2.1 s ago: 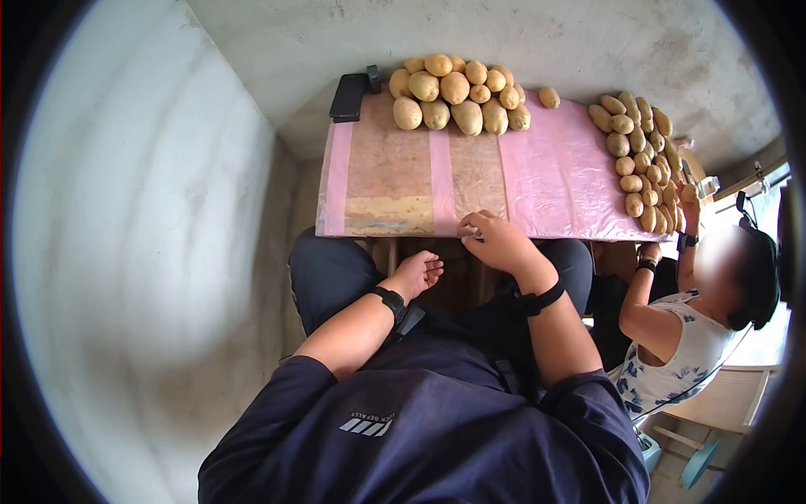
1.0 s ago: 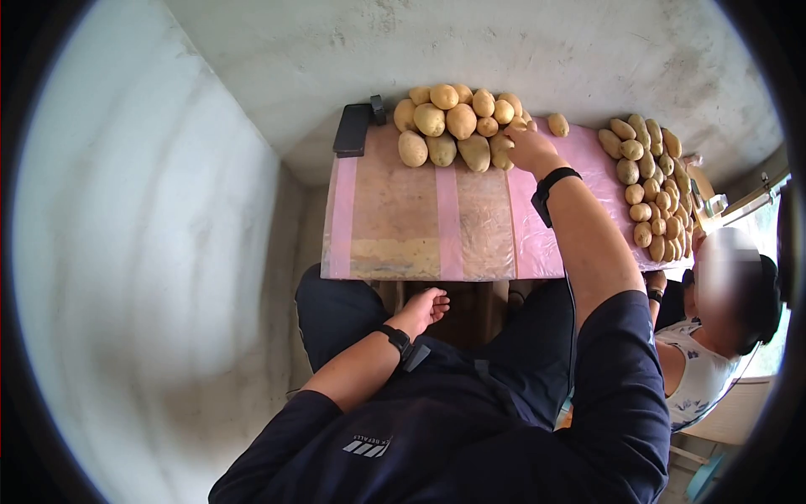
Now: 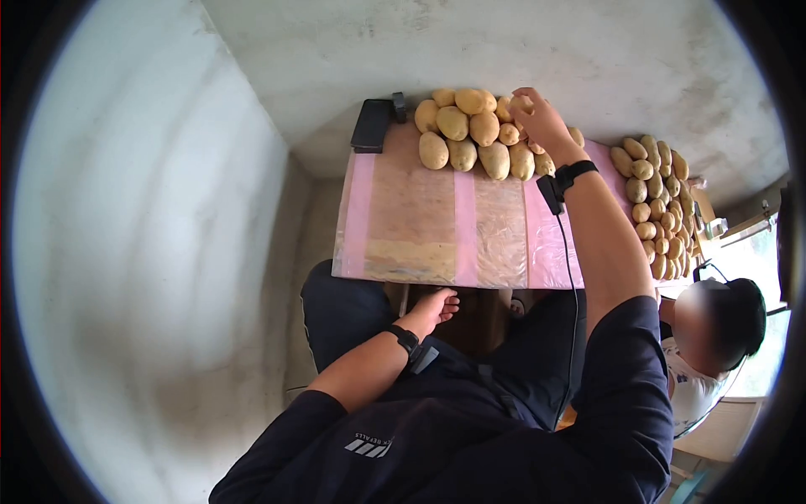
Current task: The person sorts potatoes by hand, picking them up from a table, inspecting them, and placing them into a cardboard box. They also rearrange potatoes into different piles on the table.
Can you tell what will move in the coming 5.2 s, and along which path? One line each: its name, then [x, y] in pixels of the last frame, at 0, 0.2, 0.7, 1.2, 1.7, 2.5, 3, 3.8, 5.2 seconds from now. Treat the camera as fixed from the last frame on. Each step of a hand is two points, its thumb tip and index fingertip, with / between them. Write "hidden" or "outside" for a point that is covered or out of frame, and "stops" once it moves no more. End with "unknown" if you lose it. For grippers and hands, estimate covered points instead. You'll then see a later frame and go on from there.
small yellow potato: [521, 106] [541, 134] [459, 326] [432, 282] hidden hidden hidden hidden hidden
small oval yellow potato: [505, 110] [505, 110] [505, 110] [505, 110] [505, 110] [505, 110] [521, 119] [520, 258] hidden
left hand: [452, 291]/[455, 294] [451, 287]/[459, 294] [466, 299]/[475, 317] [420, 280]/[436, 289] [422, 281]/[436, 291] [436, 279]/[449, 289] [440, 280]/[451, 283] [464, 293]/[473, 301] [446, 291]/[451, 299]
right hand: [511, 115]/[514, 101] [549, 131]/[541, 127] [504, 330]/[497, 319] [468, 369]/[459, 350] [509, 314]/[506, 301] [540, 159]/[538, 139] [526, 134]/[514, 112] [523, 282]/[524, 243] [518, 306]/[511, 295]

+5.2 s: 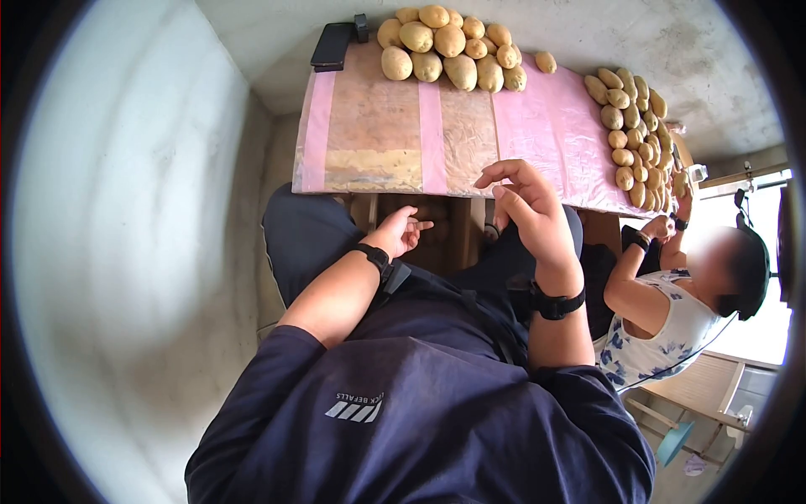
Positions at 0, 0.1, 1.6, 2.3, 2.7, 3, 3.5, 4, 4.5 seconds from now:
oval golden potato: [433, 16] [433, 16] [428, 14] [540, 102] [436, 218] [418, 239] [411, 228] [412, 221] hidden
right hand: [498, 189]/[488, 177] [498, 181]/[488, 169] [434, 24]/[424, 4] [536, 126]/[554, 87] [462, 238]/[471, 208] [462, 230]/[465, 201] [465, 230]/[463, 207] [455, 222]/[453, 198] [456, 199]/[451, 176]

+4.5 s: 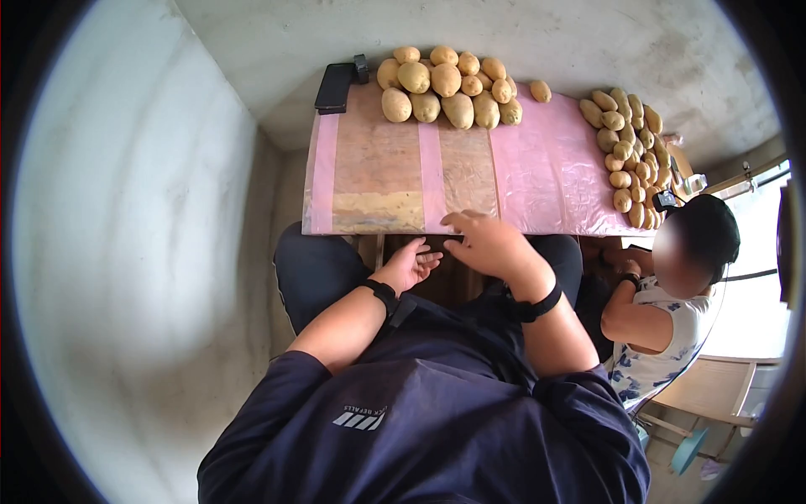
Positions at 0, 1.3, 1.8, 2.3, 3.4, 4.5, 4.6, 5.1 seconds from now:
small oblong potato: [501, 91] [500, 89] [506, 81] [500, 156] [424, 261] hidden hidden hidden
right hand: [453, 242]/[449, 221] [498, 103]/[497, 85] [505, 86]/[508, 74] [516, 189]/[509, 153] [480, 273]/[470, 256] [486, 209]/[477, 193] [486, 191]/[480, 175] [482, 102]/[483, 85]

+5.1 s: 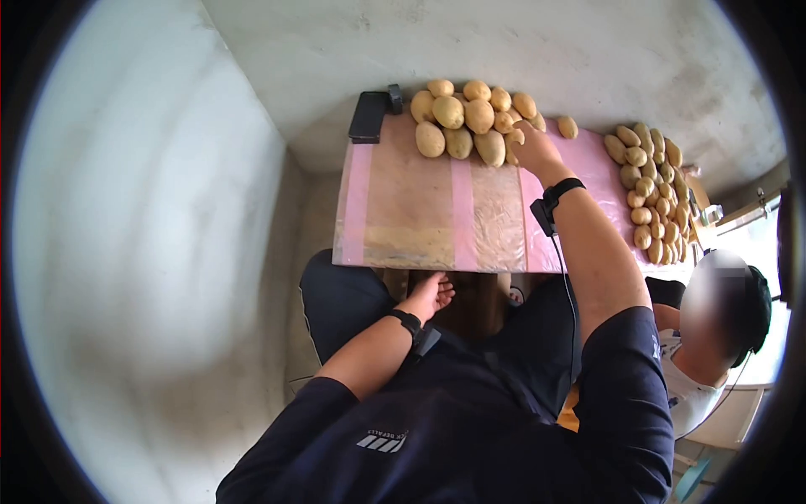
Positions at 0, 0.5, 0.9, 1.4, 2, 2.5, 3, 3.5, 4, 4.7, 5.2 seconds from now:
small tan potato: [502, 122] [500, 120] [507, 116] [533, 169] [502, 238] [447, 301] [446, 300] [445, 280] hidden hidden hidden
left hand: [442, 272]/[447, 279] [439, 271]/[444, 278] [441, 270]/[445, 278] [441, 272]/[446, 280] [440, 275]/[446, 283] [447, 276]/[460, 286] [454, 284]/[456, 290] [446, 273]/[452, 284] [445, 271]/[451, 278] [445, 269]/[458, 273] [445, 265]/[460, 269]
right hand: [515, 143]/[516, 124] [510, 128]/[500, 113] [512, 129]/[517, 110] [536, 179]/[537, 162] [506, 260]/[508, 227] [484, 293]/[481, 275] [489, 283]/[484, 269] [497, 273]/[491, 250] [498, 197]/[496, 180] [474, 130]/[475, 99] [476, 129]/[473, 98]

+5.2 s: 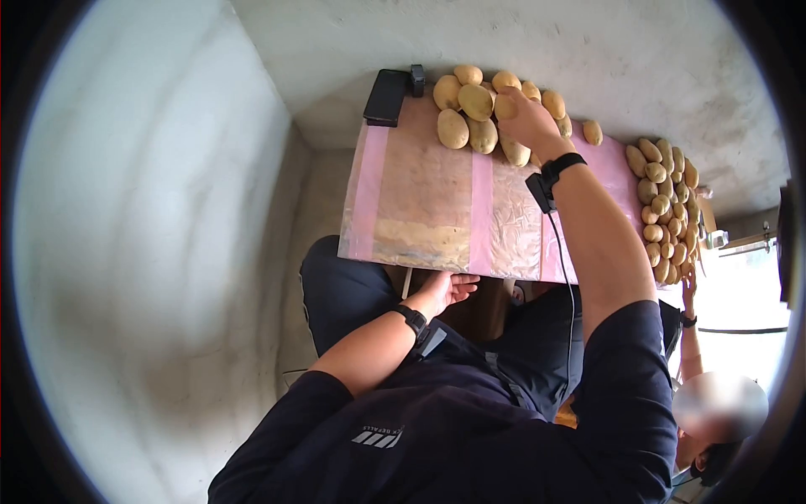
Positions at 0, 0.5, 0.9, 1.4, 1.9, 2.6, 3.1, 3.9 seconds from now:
large tan potato: [505, 106] [552, 211] [532, 298] [469, 313] [463, 307] [454, 295] hidden hidden
left hand: [457, 265]/[472, 270] [458, 269]/[468, 273] [460, 276]/[471, 280] [473, 287]/[480, 308] [469, 282]/[473, 300] [459, 271]/[464, 287] [464, 274]/[447, 287] [467, 270]/[467, 277]
right hand: [507, 126]/[506, 91] [547, 236]/[556, 187] [529, 326]/[532, 277] [521, 340]/[524, 309] [529, 349]/[531, 320] [519, 340]/[517, 315] [525, 313]/[523, 289] [488, 133]/[477, 110]

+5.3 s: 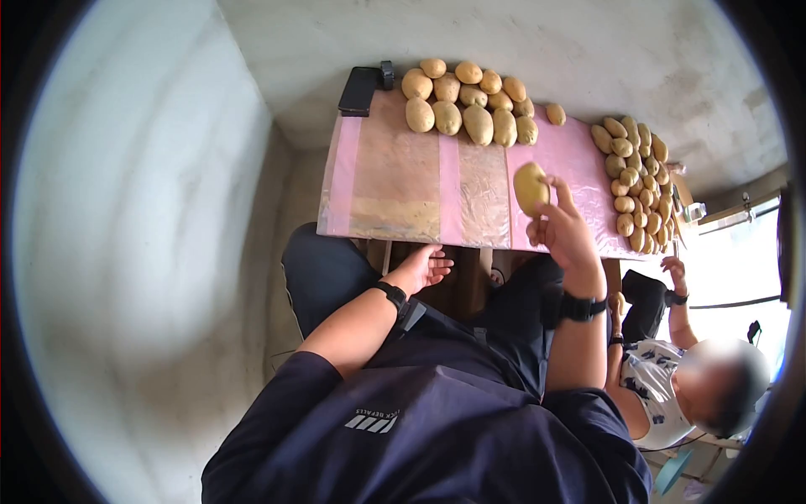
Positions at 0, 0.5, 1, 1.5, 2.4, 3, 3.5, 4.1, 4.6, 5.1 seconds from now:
large pale yellow potato: [531, 189] [515, 262] [447, 284] [438, 278] hidden hidden hidden hidden hidden hidden
greenish potato: [526, 130] [526, 130] [526, 130] [526, 130] [526, 130] [525, 127] [534, 133] [555, 183] [539, 220] [454, 284]
left hand: [437, 246]/[442, 254] [439, 250]/[449, 262] [448, 260]/[454, 268] [442, 259]/[441, 262] [442, 252]/[445, 255] [443, 245]/[450, 251] [442, 245]/[450, 250] [438, 245]/[451, 253] [438, 251]/[454, 258] [447, 252]/[470, 265]
right hand: [538, 203]/[538, 180] [521, 261]/[508, 245] [507, 286]/[511, 252] [499, 285]/[500, 251] [531, 180]/[534, 160] [526, 142]/[525, 120] [532, 138]/[534, 123] [587, 174]/[544, 178] [572, 195]/[537, 222] [504, 219]/[508, 255]

